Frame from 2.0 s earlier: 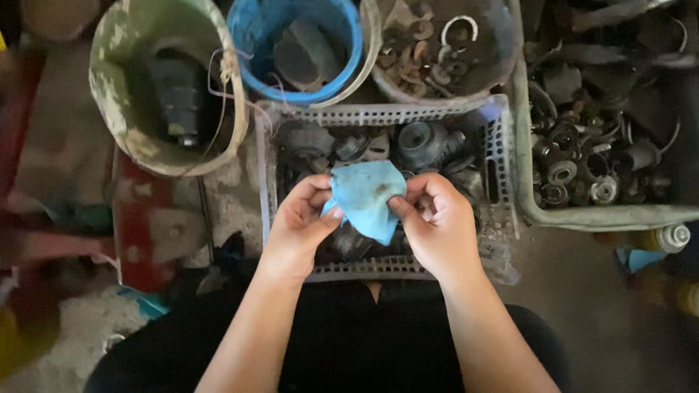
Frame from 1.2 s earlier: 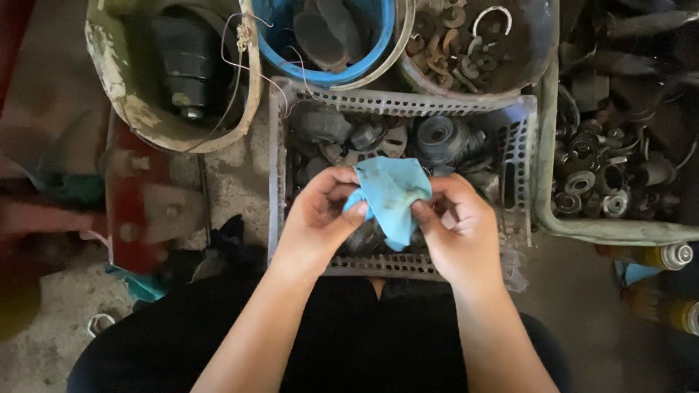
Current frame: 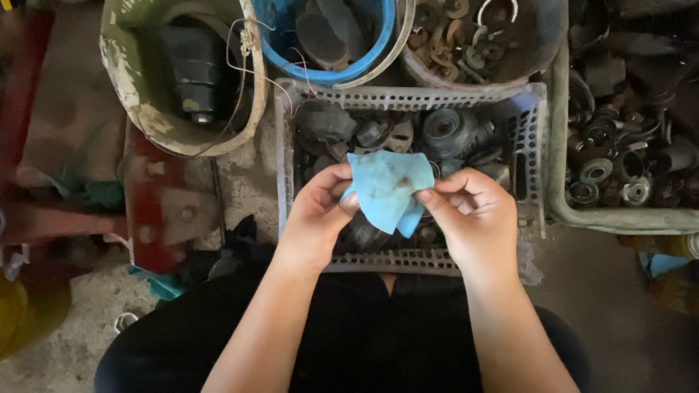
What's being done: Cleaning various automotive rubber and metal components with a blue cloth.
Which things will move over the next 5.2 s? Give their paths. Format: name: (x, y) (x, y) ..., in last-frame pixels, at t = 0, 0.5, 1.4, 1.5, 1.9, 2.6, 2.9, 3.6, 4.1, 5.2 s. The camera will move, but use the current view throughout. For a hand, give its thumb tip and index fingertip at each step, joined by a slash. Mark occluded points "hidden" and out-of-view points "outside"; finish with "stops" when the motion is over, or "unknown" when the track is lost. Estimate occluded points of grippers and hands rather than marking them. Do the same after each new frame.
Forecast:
blue cloth, lightly stained: (351, 196) (360, 180) (371, 140) (371, 140) (357, 156) (314, 162) (380, 181) (321, 168) (387, 172) (390, 169)
blue cloth, heavily stained: (391, 189) (424, 181) (452, 173) (448, 177) (445, 179) (454, 170) (448, 172) (464, 168) (448, 171) (445, 173)
black two-hole rubber hanger: hidden (394, 183) (415, 160) (409, 168) (404, 177) (427, 154) (427, 153) (426, 151) hidden hidden
left hand: (361, 196)/(363, 172) (368, 206)/(361, 168) (340, 173)/(339, 169) (347, 177)/(352, 170) (335, 167)/(338, 153) (325, 183)/(312, 166) (385, 227)/(393, 196) (300, 170)/(285, 149) (379, 223)/(411, 195) (370, 185)/(357, 154)
right hand: (426, 193)/(437, 190) (427, 187)/(423, 166) (449, 176)/(452, 168) (445, 180)/(448, 168) (442, 183)/(444, 173) (452, 172)/(457, 168) (432, 184)/(436, 175) (460, 171)/(467, 162) (425, 186)/(430, 173) (419, 188)/(431, 179)

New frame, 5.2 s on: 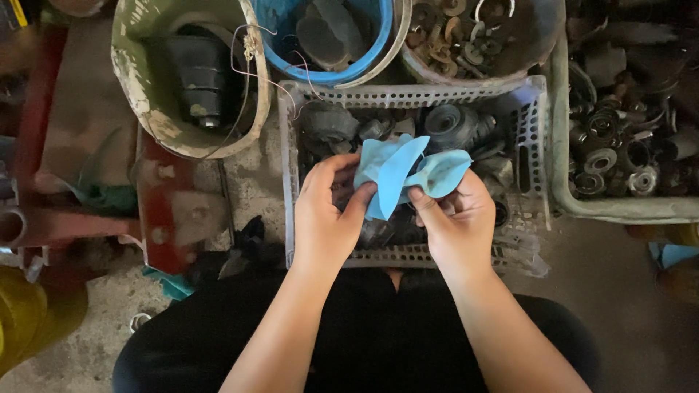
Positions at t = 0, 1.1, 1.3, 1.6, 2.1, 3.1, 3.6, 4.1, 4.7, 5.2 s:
blue cloth, lightly stained: (388, 171) (371, 173) (364, 169) (360, 169) (353, 163) (347, 213) (348, 213) (337, 188) (364, 190) (369, 202)
blue cloth, heavily stained: (441, 174) (423, 169) (422, 172) (462, 166) (427, 175) (399, 192) (404, 184) (434, 171) (428, 199) (431, 215)
black two-hole rubber hanger: hidden hidden (380, 177) (379, 174) (370, 164) (352, 181) (350, 183) (370, 181) (396, 191) (403, 208)
left hand: (368, 188)/(355, 158) (366, 183)/(346, 166) (360, 186)/(347, 168) (358, 183)/(348, 167) (350, 177)/(343, 166) (352, 198)/(356, 167) (345, 203)/(354, 163) (365, 195)/(359, 167) (373, 203)/(363, 172) (378, 211)/(369, 176)
right hand: (416, 189)/(427, 180) (417, 192)/(422, 174) (441, 177)/(437, 163) (527, 160)/(487, 168) (444, 168)/(423, 151) (418, 169)/(406, 157) (438, 157)/(422, 155) (470, 148)/(452, 131) (444, 161)/(418, 176) (445, 190)/(436, 213)

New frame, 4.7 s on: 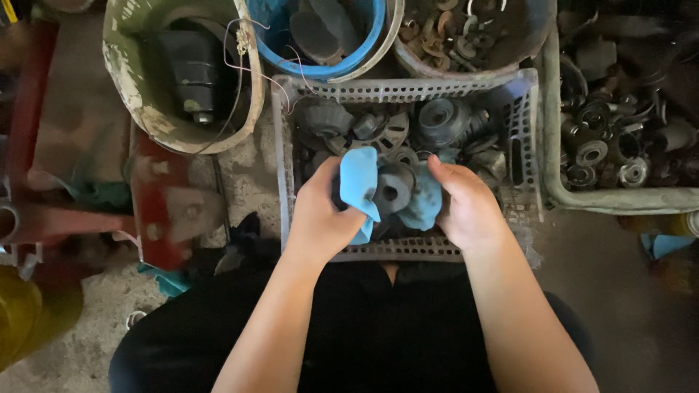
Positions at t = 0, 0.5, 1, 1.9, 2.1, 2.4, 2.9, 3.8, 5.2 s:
blue cloth, lightly stained: (359, 188) (364, 200) (370, 185) (355, 164) (356, 158) (353, 162) (362, 154) (342, 167) (403, 182)
blue cloth, heavily stained: (424, 196) (426, 212) (417, 204) (443, 197) (439, 202) (441, 197) (431, 184) (445, 182) hidden
black two-hole rubber hanger: (391, 189) (398, 206) (403, 184) (445, 166) (431, 176) (434, 168) (398, 197) (420, 159) hidden
left hand: (368, 201)/(358, 170) (373, 209)/(364, 174) (372, 192)/(359, 170) (335, 169)/(347, 151) (330, 169)/(347, 154) (334, 171)/(345, 145) (334, 170)/(360, 142) (336, 163)/(326, 185) (381, 186)/(382, 174)
right hand: (438, 158)/(413, 173) (440, 187)/(431, 210) (432, 158)/(432, 182) (491, 143)/(486, 180) (486, 150)/(465, 172) (492, 150)/(475, 182) (457, 177)/(436, 189) (478, 146)/(457, 159) (427, 166)/(405, 155)

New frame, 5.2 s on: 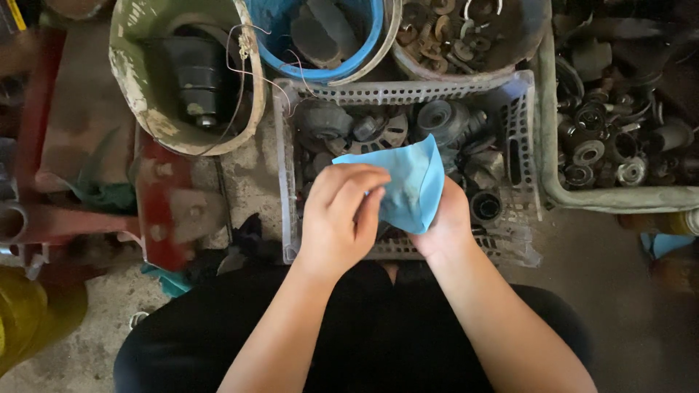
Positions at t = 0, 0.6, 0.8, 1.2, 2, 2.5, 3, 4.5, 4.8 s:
blue cloth, lightly stained: (402, 183) (400, 188) (397, 188) (377, 183) (392, 153) (389, 156) (388, 156) (365, 186) (359, 172)
blue cloth, heavily stained: hidden hidden hidden (414, 200) (404, 194) (394, 199) (399, 198) (401, 213) (402, 186)
left hand: (380, 188)/(381, 177) (373, 180)/(364, 158) (363, 176)/(355, 169) (337, 160)/(328, 156) (384, 187)/(386, 150) (367, 182)/(382, 146) (368, 183)/(378, 145) (362, 187)/(367, 170) (363, 185)/(360, 164)
right hand: (427, 169)/(404, 158) (423, 169)/(398, 157) (416, 169)/(392, 156) (426, 157)/(418, 173) (430, 156)/(416, 169) (421, 159)/(405, 168) (424, 159)/(408, 175) (413, 187)/(402, 179) (405, 172)/(399, 185)

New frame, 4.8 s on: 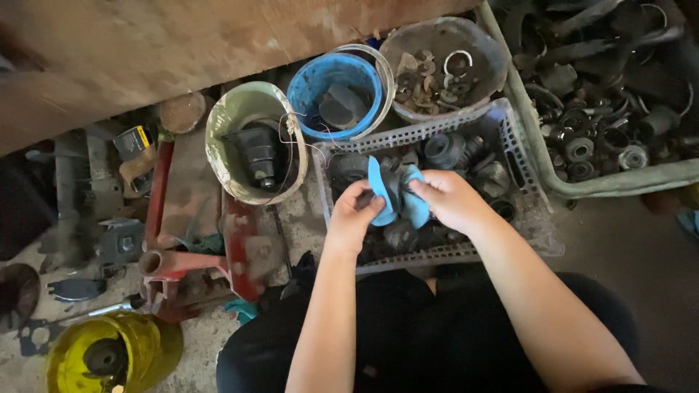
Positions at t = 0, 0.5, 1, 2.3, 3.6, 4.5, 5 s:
blue cloth, lightly stained: (379, 192) (372, 213) (372, 182) (378, 215) (360, 199) (364, 196) (370, 197)
blue cloth, heavily stained: (413, 196) (409, 222) (409, 188) (410, 217) (394, 193) (395, 192) (402, 194)
black two-hole rubber hanger: (393, 189) (386, 213) (390, 185) (390, 212) (378, 195) (379, 193) (386, 193)
left hand: (383, 201)/(379, 186) (368, 202)/(373, 201) (381, 203)/(374, 188) (375, 211)/(379, 202) (364, 208)/(361, 197) (368, 204)/(364, 196) (374, 207)/(372, 197)
right hand: (412, 185)/(411, 197) (412, 199)/(410, 199) (413, 178)/(420, 193) (406, 209)/(409, 209) (391, 180)/(398, 196) (393, 180)/(389, 193) (399, 183)/(399, 197)

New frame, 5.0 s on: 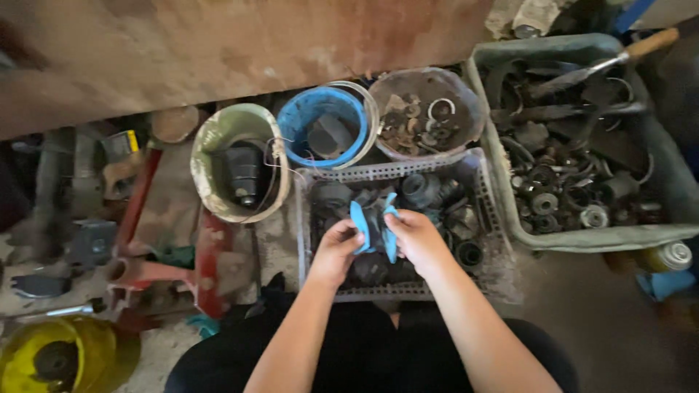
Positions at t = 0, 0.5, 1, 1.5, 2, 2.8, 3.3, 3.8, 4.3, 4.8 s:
blue cloth, lightly stained: (359, 227) (359, 224) (359, 215) (328, 208) (358, 213) (335, 209) (363, 222) (338, 205) (326, 209) (332, 213)
blue cloth, heavily stained: (390, 227) (390, 224) (398, 234) (387, 207) (389, 243) (406, 212) (422, 194) (420, 188) (540, 164) (445, 183)
black two-hole rubber hanger: (375, 225) (373, 220) (374, 221) (344, 203) (377, 224) (353, 203) (367, 212) (379, 221) stops
left hand: (362, 237)/(361, 227) (363, 234)/(360, 224) (359, 230)/(362, 217) (330, 214)/(331, 202) (361, 238)/(360, 222) (336, 214)/(337, 203) (365, 225)/(365, 216) (309, 204)/(327, 192) (307, 208)/(319, 198) (306, 212)/(324, 198)
right hand: (387, 216)/(387, 230) (389, 215)/(386, 227) (401, 213)/(410, 227) (399, 213)/(389, 223) (395, 221)/(390, 225) (422, 195)/(422, 210) (447, 185)/(448, 202) (451, 179)/(435, 183) (565, 178)/(550, 165) (432, 198)/(441, 206)

